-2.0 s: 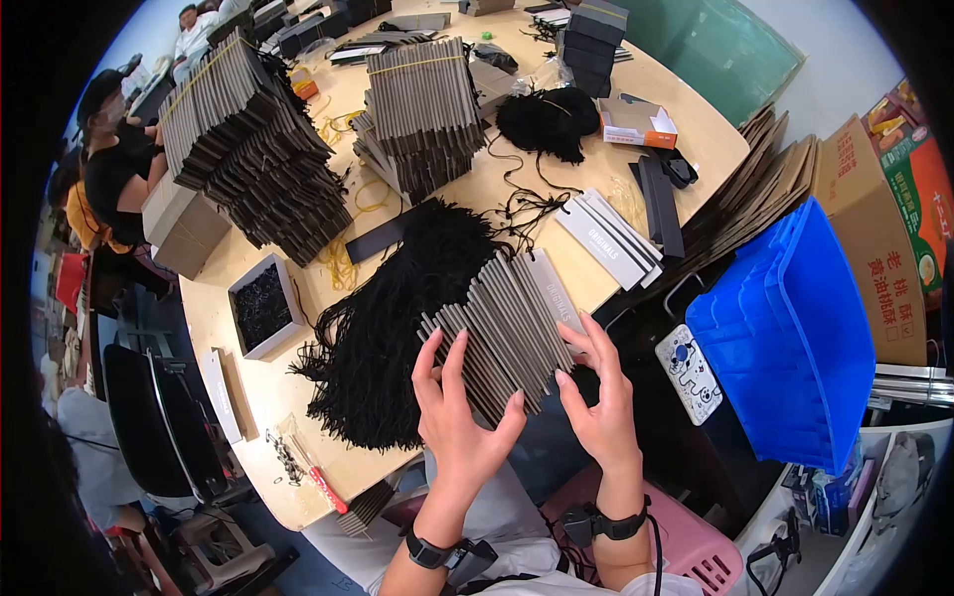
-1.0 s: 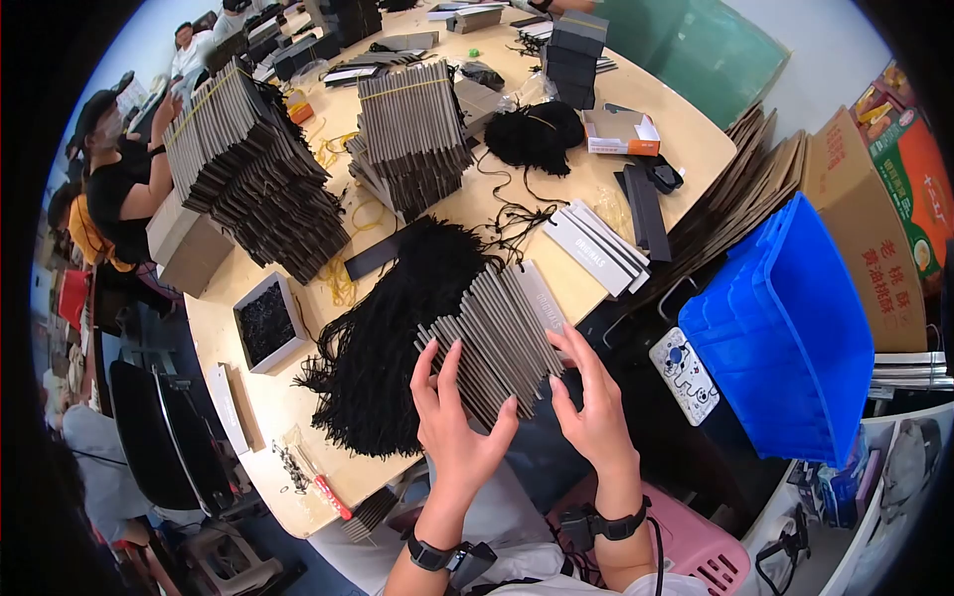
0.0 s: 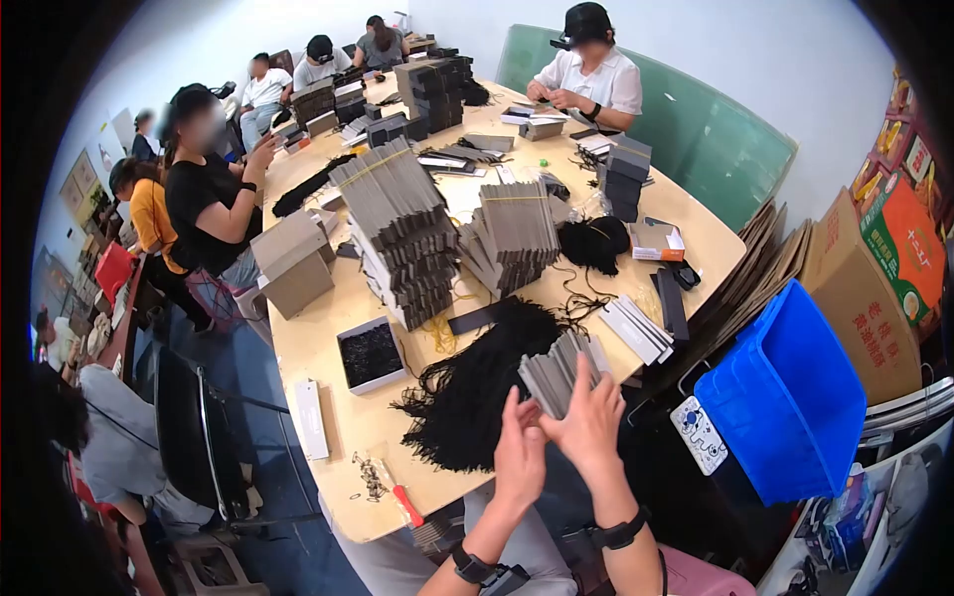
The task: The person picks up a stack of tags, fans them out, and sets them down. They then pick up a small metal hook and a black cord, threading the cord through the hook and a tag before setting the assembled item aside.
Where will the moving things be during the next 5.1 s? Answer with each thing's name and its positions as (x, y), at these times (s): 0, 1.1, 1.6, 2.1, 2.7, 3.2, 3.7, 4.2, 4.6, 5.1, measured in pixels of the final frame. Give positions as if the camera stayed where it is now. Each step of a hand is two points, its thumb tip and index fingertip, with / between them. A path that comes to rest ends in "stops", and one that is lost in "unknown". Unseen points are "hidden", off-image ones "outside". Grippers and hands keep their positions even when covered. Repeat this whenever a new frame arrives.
stack of grey tags with black cords: (563, 375) (369, 478) (415, 470) (388, 525) (322, 478) (269, 514) (293, 502) (296, 497) (314, 501) (313, 505)
left hand: (538, 424)/(515, 391) (335, 479)/(343, 457) (294, 467)/(294, 452) (333, 505)/(342, 503) (333, 533)/(333, 511) (308, 554)/(274, 488) (344, 535)/(317, 499) (385, 514)/(369, 482) (402, 516)/(391, 485) (382, 518)/(356, 479)
right hand: (546, 413)/(587, 354) (426, 514)/(360, 474) (459, 507)/(401, 473) (451, 561)/(387, 522) (368, 539)/(320, 461) (312, 567)/(267, 485) (379, 529)/(361, 485) (260, 538)/(238, 467) (274, 534)/(255, 468) (282, 496)/(279, 456)

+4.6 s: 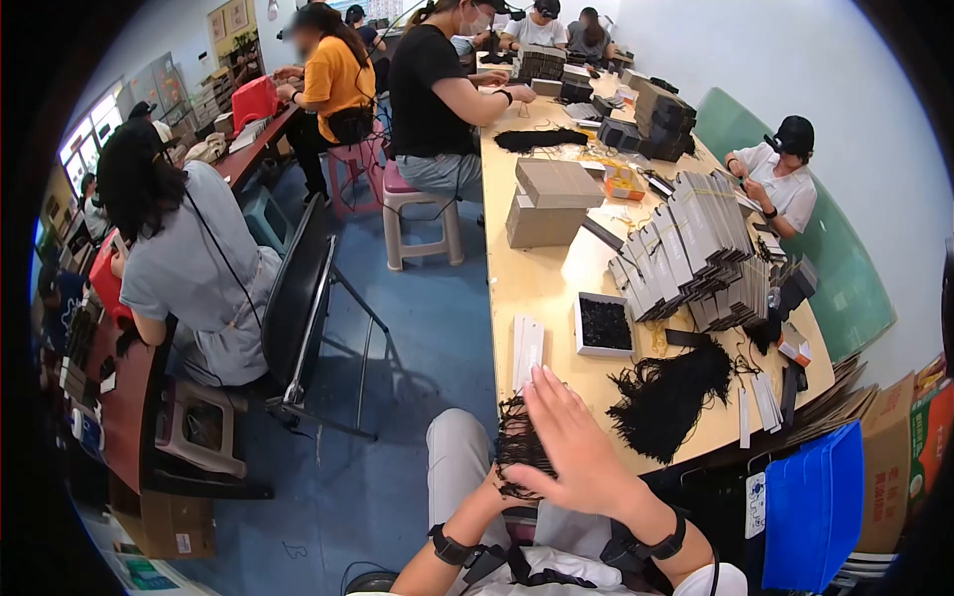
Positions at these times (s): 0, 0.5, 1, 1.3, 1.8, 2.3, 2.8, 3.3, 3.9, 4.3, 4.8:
yellow rubber band: hidden hidden hidden hidden hidden hidden (661, 338) (663, 340) (614, 503) (595, 469) (569, 481)
left hand: (568, 480)/(568, 447) (573, 476)/(564, 431) (553, 484)/(537, 442) (557, 486)/(542, 440) (554, 476)/(544, 448) (552, 478)/(545, 454) (550, 477)/(545, 453) (554, 474)/(552, 448) (554, 485)/(552, 457) (554, 481)/(549, 451) (565, 481)/(561, 437)
right hand: (513, 469)/(534, 388) (527, 426)/(555, 385) (537, 463)/(573, 390) (549, 460)/(579, 415) (706, 368)/(708, 366) (651, 327)/(656, 328) (669, 337)/(669, 339) (672, 336)/(669, 338) (600, 488)/(600, 483) (568, 480)/(573, 469) (560, 463)/(541, 424)

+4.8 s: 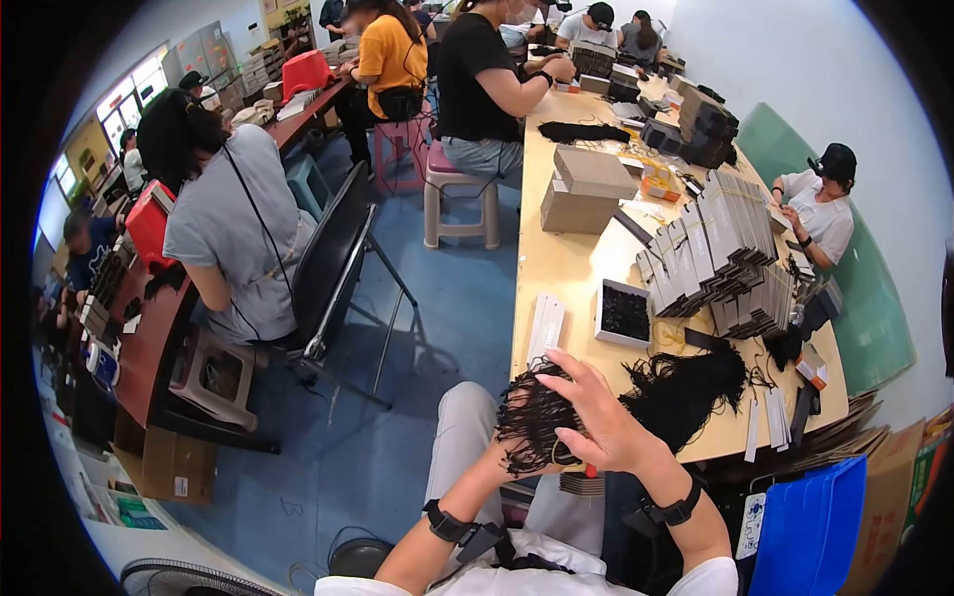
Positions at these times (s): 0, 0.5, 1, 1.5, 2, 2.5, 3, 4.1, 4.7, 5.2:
stack of grey tags with black cords: (537, 420) (535, 422) (561, 411) (564, 407) (567, 412) (560, 412) (560, 416) (559, 402) (562, 412) (564, 416)
yellow rubber band: (565, 451) (568, 456) (560, 450) (569, 439) (574, 443) (574, 445) (548, 425) (547, 413) (547, 428) (549, 431)
left hand: (564, 461)/(566, 415) (544, 464)/(530, 412) (584, 465)/(533, 356) (581, 456)/(529, 349) (584, 454)/(540, 355) (579, 452)/(537, 357) (586, 460)/(513, 360) (590, 447)/(532, 363) (593, 457)/(529, 361) (580, 463)/(528, 393)
right hand: (559, 432)/(546, 389) (562, 437)/(545, 389) (558, 434)/(548, 390) (567, 436)/(566, 383) (590, 431)/(571, 364) (583, 445)/(583, 435) (534, 371)/(527, 363) (553, 449)/(568, 436) (587, 454)/(590, 430) (555, 394)/(546, 367)

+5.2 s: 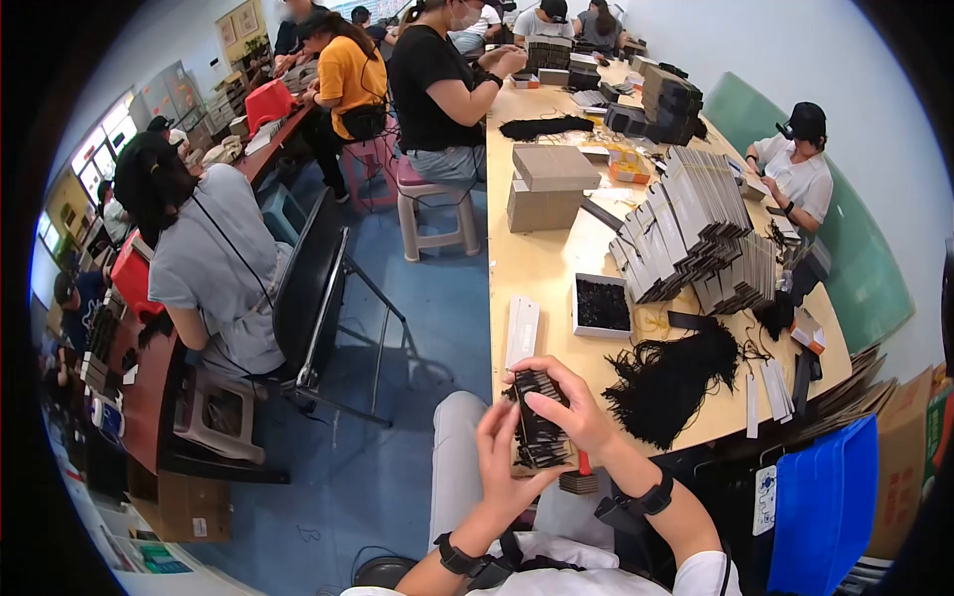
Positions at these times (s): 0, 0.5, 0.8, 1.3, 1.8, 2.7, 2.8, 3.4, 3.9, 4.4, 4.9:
stack of grey tags with black cords: (541, 420) (536, 425) (549, 443) (553, 441) (550, 443) (580, 448) (580, 449) (573, 453) (569, 450) (557, 446) (556, 448)
yellow rubber band: (528, 437) (524, 451) (548, 468) hidden hidden hidden hidden hidden hidden (624, 468) (611, 438)
left hand: (568, 463)/(502, 401) (509, 459)/(503, 405) (509, 456)/(531, 408) (522, 448)/(516, 406) (524, 462)/(526, 412) (610, 467)/(614, 436) (608, 467)/(610, 434) (606, 469)/(611, 434) (599, 469)/(602, 435) stops
right hand: (527, 400)/(516, 373) (567, 419)/(572, 367) (575, 463)/(602, 407) (572, 465)/(592, 421) (559, 469)/(578, 424) (587, 469)/(607, 454) (586, 467)/(602, 458) (596, 466)/(600, 463) (589, 463)/(592, 463) (639, 464)/(647, 458) (630, 384)/(632, 368)

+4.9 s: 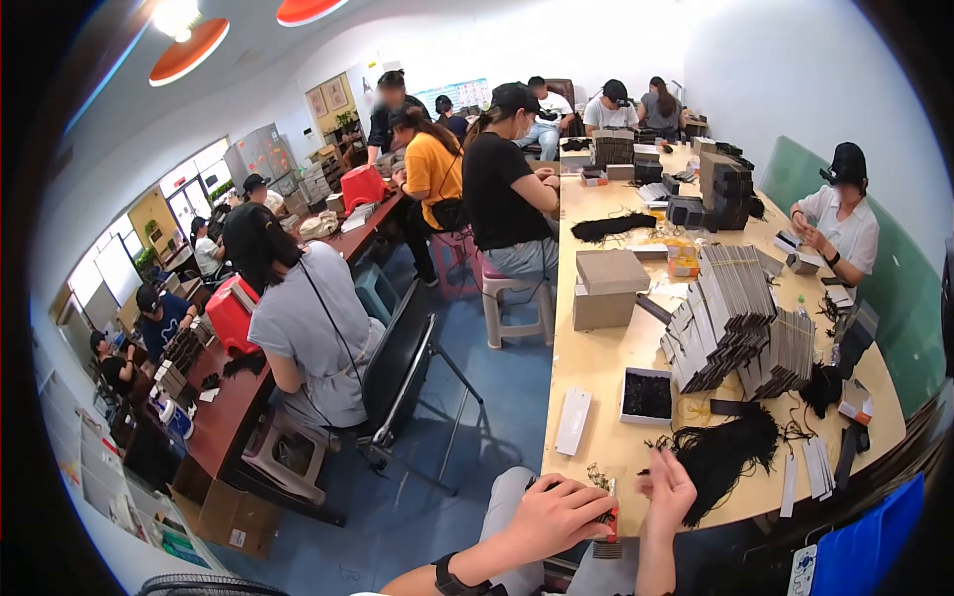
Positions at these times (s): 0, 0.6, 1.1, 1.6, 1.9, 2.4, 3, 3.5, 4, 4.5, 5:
yellow rubber band: (629, 507) (620, 490) (628, 497) (635, 493) (617, 492) (587, 490) (550, 486) hidden hidden hidden hidden
left hand: (609, 529)/(611, 500) (607, 519)/(607, 492) (613, 519)/(614, 492) (612, 521)/(613, 493) (604, 506)/(597, 476) (590, 514)/(582, 512) (527, 491)/(525, 460) (522, 487)/(537, 483) (540, 506)/(547, 480) (556, 523)/(557, 484) (565, 532)/(572, 486)
right hand: (655, 463)/(663, 450) (630, 474)/(670, 441) (673, 477)/(675, 457) (671, 503)/(688, 459) (580, 524)/(600, 461) (575, 525)/(579, 495) (570, 523)/(577, 481) (574, 531)/(574, 479) (579, 528)/(605, 489) (585, 537)/(604, 482) (572, 527)/(581, 498)

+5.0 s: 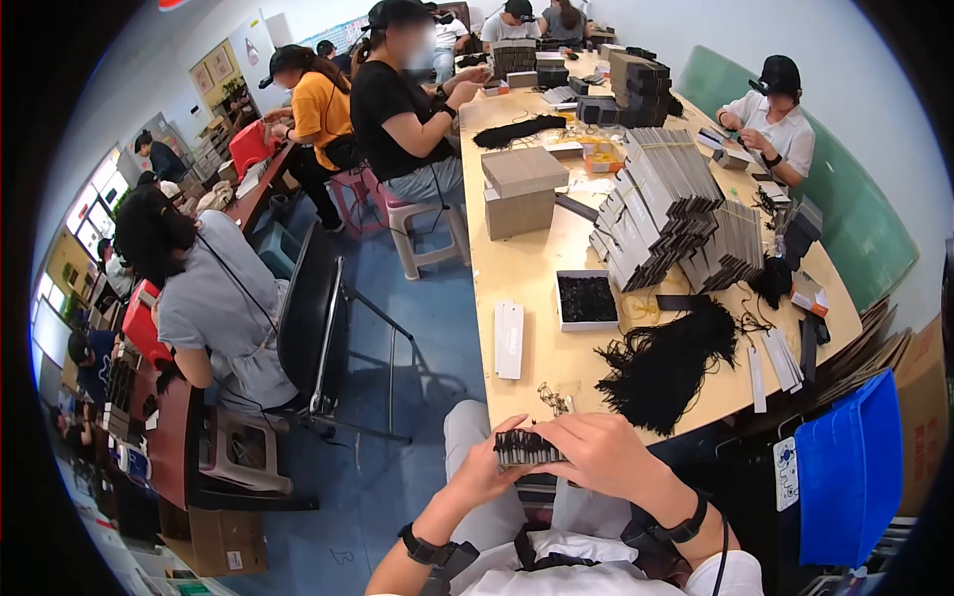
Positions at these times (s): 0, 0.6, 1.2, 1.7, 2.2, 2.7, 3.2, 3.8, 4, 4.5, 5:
stack of grey tags with black cords: (529, 448) (545, 418) (659, 395) (798, 253) (745, 217) stops
yellow rubber band: hidden (550, 433) (666, 398) (801, 250) (746, 205) stops
small metal pin: hidden hidden hidden hidden hidden hidden hidden (571, 409) (562, 422) (562, 430) (559, 430)
left hand: (533, 469)/(526, 417) (559, 457)/(544, 411) (645, 447)/(631, 395) (568, 451)/(554, 400) (510, 439)/(499, 410) (528, 425)/(530, 400) (550, 434)/(545, 423) (539, 428)/(536, 423) (547, 433)/(546, 429) (553, 443)/(548, 431) (557, 446)/(549, 429)
right hand: (541, 468)/(543, 433) (560, 468)/(568, 416) (651, 447)/(643, 400) (794, 293)/(788, 274) (757, 236)/(765, 228) (745, 280)/(747, 279) (612, 383)/(614, 382) (578, 420)/(569, 405) (573, 435)/(563, 417) stops

